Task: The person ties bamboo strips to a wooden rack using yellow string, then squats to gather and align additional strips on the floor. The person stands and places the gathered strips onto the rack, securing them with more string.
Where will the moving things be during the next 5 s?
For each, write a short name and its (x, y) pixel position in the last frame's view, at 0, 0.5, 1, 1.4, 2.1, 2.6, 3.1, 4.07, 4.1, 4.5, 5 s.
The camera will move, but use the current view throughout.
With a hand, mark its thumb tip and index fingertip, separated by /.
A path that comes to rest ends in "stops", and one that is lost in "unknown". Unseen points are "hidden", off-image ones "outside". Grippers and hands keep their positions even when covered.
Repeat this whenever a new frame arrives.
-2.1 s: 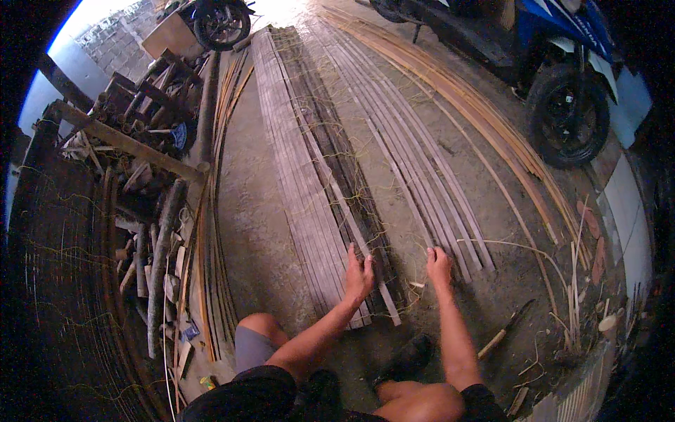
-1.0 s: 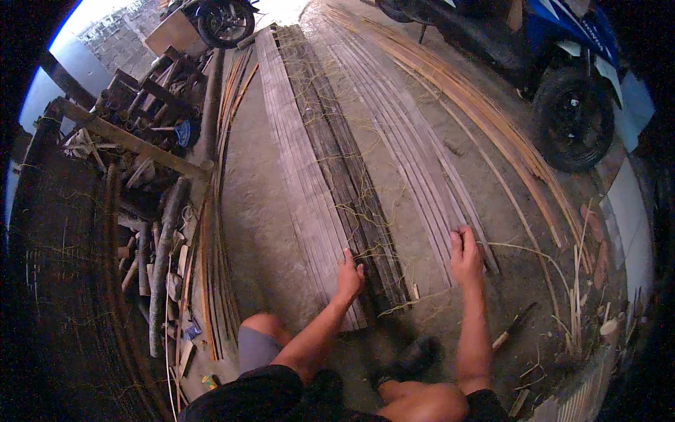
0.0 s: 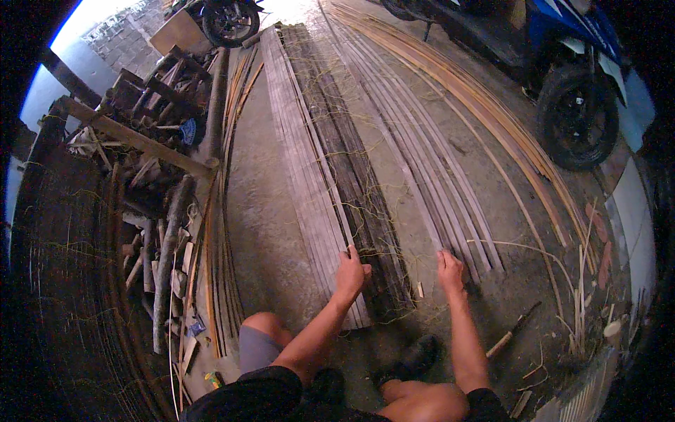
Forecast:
long gray bamboo strip: (324, 169) (324, 166) (360, 160) (397, 165) (394, 169) hidden hidden hidden hidden hidden hidden
long gray bamboo strip: hidden hidden hidden hidden hidden (316, 187) (356, 164) (383, 177) (383, 178) hidden hidden
left hand: (365, 267)/(349, 245) (368, 267)/(352, 249) (356, 261)/(346, 250) (355, 264)/(341, 250) (356, 267)/(343, 251) (334, 263)/(330, 257) (355, 272)/(333, 262) (356, 276)/(347, 264) (356, 276)/(346, 264) (355, 272)/(347, 260) (349, 271)/(341, 263)
right hand: (438, 254)/(440, 252) (436, 253)/(440, 249) (400, 259)/(405, 251) (431, 258)/(435, 249) (426, 251)/(431, 246) (368, 291)/(376, 283) (387, 268)/(392, 261) (414, 258)/(421, 253) (414, 259)/(421, 252) (365, 297)/(366, 287) (359, 296)/(364, 285)

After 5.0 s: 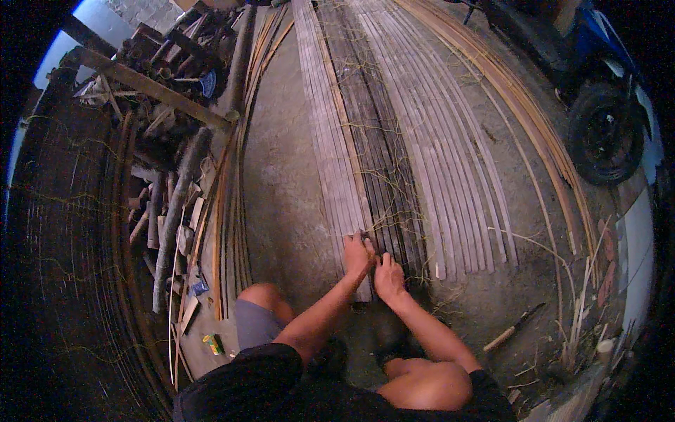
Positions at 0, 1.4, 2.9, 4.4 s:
long gray bamboo strip: hidden hidden (379, 128) (393, 141)
left hand: (366, 241)/(358, 231) (373, 243)/(349, 227) (396, 202)/(397, 206) (417, 221)/(411, 222)
right hand: (374, 268)/(380, 257) (482, 248)/(491, 238) (432, 245)/(434, 249) (431, 257)/(442, 250)

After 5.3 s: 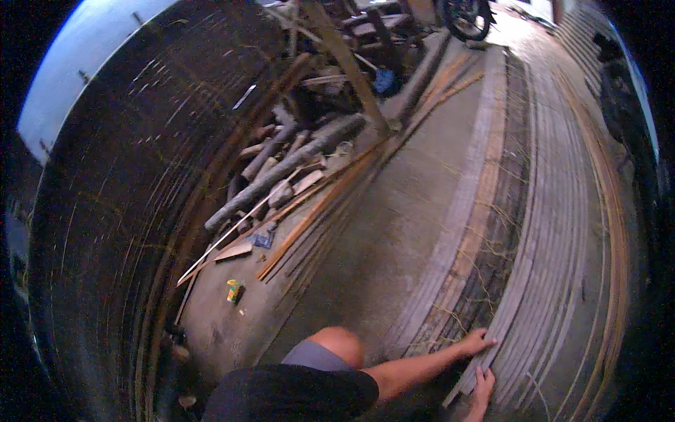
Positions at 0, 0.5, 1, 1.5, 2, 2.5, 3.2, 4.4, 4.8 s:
long gray bamboo strip: (526, 237) (520, 220) (524, 221) (519, 220) (504, 242) (439, 215) (446, 213) stops
long gray bamboo strip: hidden hidden hidden hidden (522, 257) (518, 262) (513, 247) (471, 219) (478, 230)
long gray bamboo strip: hidden hidden hidden hidden hidden (520, 263) (518, 255) (497, 241) (476, 227)
left hand: (497, 341)/(491, 338) (488, 341)/(482, 334) (491, 339)/(487, 337) (485, 341)/(482, 338) (461, 315)/(457, 322) (391, 279)/(389, 281) (485, 306)/(480, 307) (458, 293)/(457, 297) (437, 271)/(440, 285)
right hand: (478, 368)/(479, 364) (479, 355)/(477, 350) (472, 373)/(485, 353) (485, 356)/(487, 356) (473, 356)/(471, 364) (463, 358)/(460, 356) (446, 354)/(452, 351) (426, 363)/(428, 358) (390, 360)/(394, 354)

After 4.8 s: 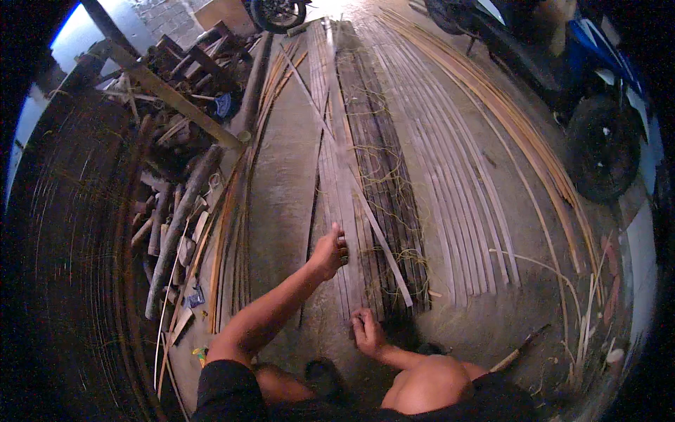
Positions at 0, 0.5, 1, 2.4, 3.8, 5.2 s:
long gray bamboo strip: (342, 169) (313, 176) (309, 177) (306, 174) hidden hidden
long gray bamboo strip: hidden (425, 176) (391, 164) (363, 186) stops
long gray bamboo strip: hidden hidden hidden (424, 175) (307, 172) (295, 199)
long gray bamboo strip: hidden hidden hidden (444, 175) (373, 168) (377, 196)
left hand: (335, 225)/(348, 234) (306, 238)/(305, 243) (301, 255)/(293, 252) (354, 247)/(349, 241) (278, 253)/(280, 251) (251, 267)/(249, 263)
right hand: (353, 321)/(353, 314) (444, 265)/(454, 257) (419, 278)/(428, 261) (442, 275)/(453, 265) (399, 294)/(407, 280) (472, 278)/(483, 268)

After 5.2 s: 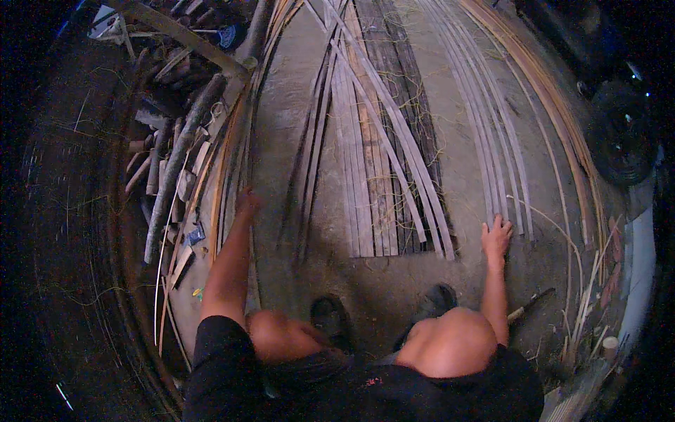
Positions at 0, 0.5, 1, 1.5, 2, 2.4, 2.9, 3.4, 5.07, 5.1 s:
long gray bamboo strip: (469, 111) (465, 124) (440, 125) (326, 109) (317, 107) (324, 93) (305, 96) (305, 96) hidden hidden
long gray bamboo strip: hidden (484, 129) (484, 129) (484, 129) (481, 124) (455, 101) (383, 97) (370, 99) hidden hidden
long gray bamboo strip: hidden hidden hidden hidden (506, 123) (506, 123) (506, 123) (478, 108) (307, 89) (308, 88)
long gray bamboo strip: hidden hidden hidden hidden hidden (521, 112) (521, 112) (486, 109) (371, 99) (373, 99)
left hand: (254, 194)/(252, 190) (257, 194)/(252, 192) (280, 180)/(281, 181) (325, 168)/(323, 169) (285, 192)/(280, 191) (290, 195)/(282, 187) (285, 198)/(275, 184) (280, 193)/(270, 183) (282, 194)/(276, 188) (282, 195)/(276, 188)
right hand: (486, 224)/(498, 215) (472, 216)/(481, 205) (441, 207)/(443, 195) (378, 220)/(380, 206) (484, 217)/(496, 212) (459, 209)/(463, 206) (432, 221)/(434, 217) (499, 214)/(514, 209) (411, 245)/(417, 248) (415, 245)/(420, 247)

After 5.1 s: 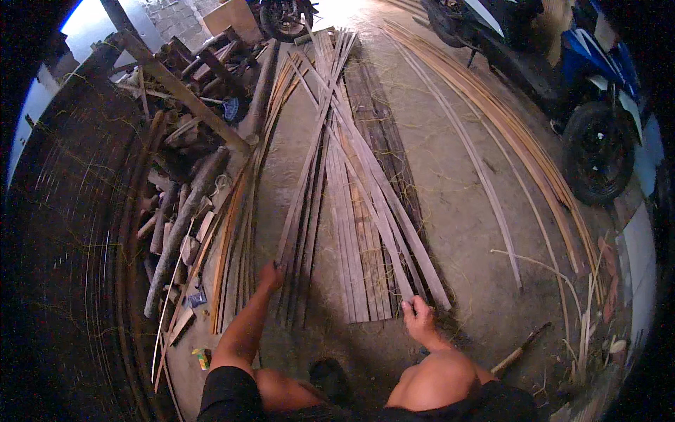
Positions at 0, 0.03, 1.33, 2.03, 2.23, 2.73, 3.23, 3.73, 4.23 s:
long gray bamboo strip: (476, 164) (476, 164) (473, 172) (428, 167) (409, 156) (295, 158) (302, 175) (303, 176) (307, 132)
long gray bamboo strip: (482, 164) (482, 164) (479, 173) (451, 169) (453, 169) (451, 177) (445, 164) (393, 165) (370, 135)
left hand: (283, 264)/(277, 259) (283, 265)/(277, 259) (304, 257)/(299, 247) (459, 234)/(458, 243) (434, 219)/(438, 228) (284, 220)/(286, 230) (280, 283)/(279, 287) (286, 284)/(276, 278) (274, 381)/(268, 375)
right hand: (404, 305)/(409, 307) (407, 304)/(412, 306) (500, 266)/(508, 251) (456, 283)/(465, 265) (476, 273)/(490, 256) (477, 289)/(479, 282) (456, 304)/(460, 298) (439, 293)/(442, 288) (491, 283)/(491, 281)

